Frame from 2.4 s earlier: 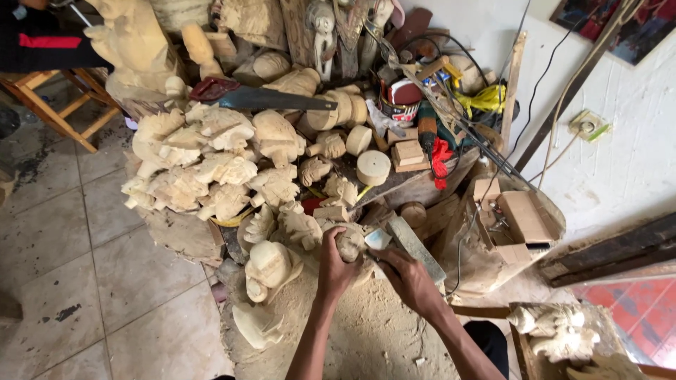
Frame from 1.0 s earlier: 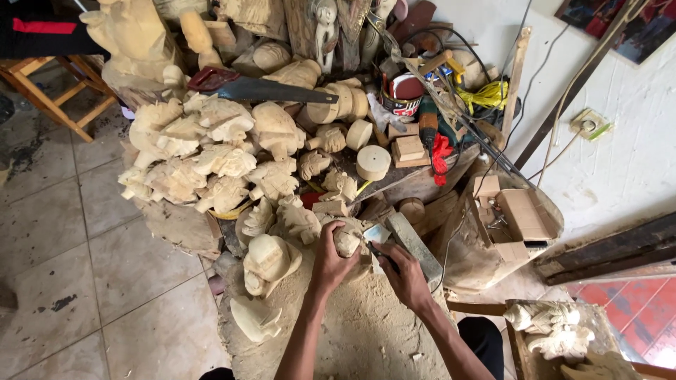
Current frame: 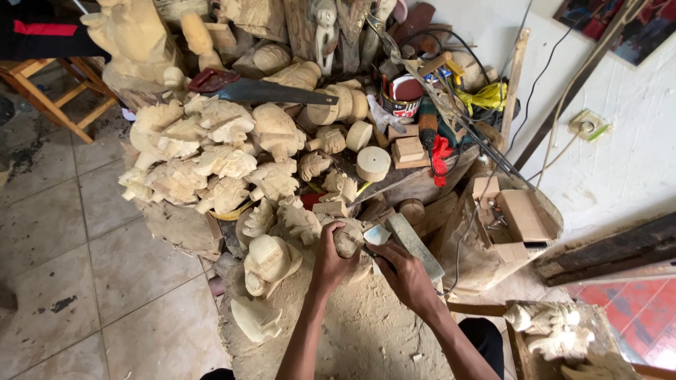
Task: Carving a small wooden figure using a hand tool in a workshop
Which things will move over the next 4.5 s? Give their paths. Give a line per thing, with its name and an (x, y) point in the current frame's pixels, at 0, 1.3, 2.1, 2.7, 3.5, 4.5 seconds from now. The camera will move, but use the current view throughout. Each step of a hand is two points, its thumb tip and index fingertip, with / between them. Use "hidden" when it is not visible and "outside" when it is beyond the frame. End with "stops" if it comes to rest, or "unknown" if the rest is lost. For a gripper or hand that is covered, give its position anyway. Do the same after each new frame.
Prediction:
right hand: (375, 259)/(368, 244) (367, 258)/(356, 251) (376, 263)/(370, 247) (378, 265)/(373, 251) (379, 258)/(377, 243) (378, 258)/(372, 243)

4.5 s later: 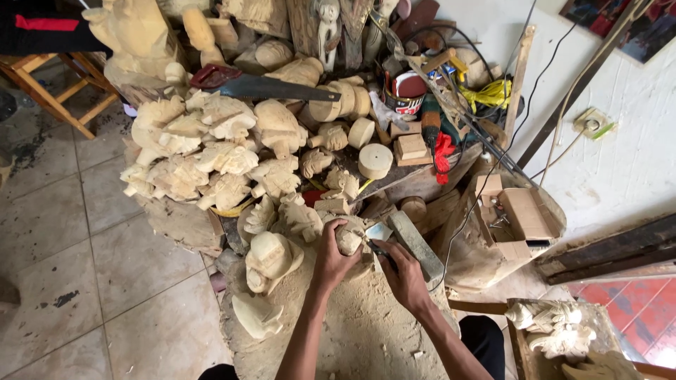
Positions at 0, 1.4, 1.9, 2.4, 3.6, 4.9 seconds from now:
black handheld rotary carving tool: (378, 251) (381, 250) (376, 249) (376, 246) (370, 237) (373, 240)
right hand: (380, 256)/(375, 240) (383, 257)/(374, 244) (383, 256)/(372, 245) (381, 251)/(368, 240) (373, 240)/(363, 233) (375, 245)/(364, 234)

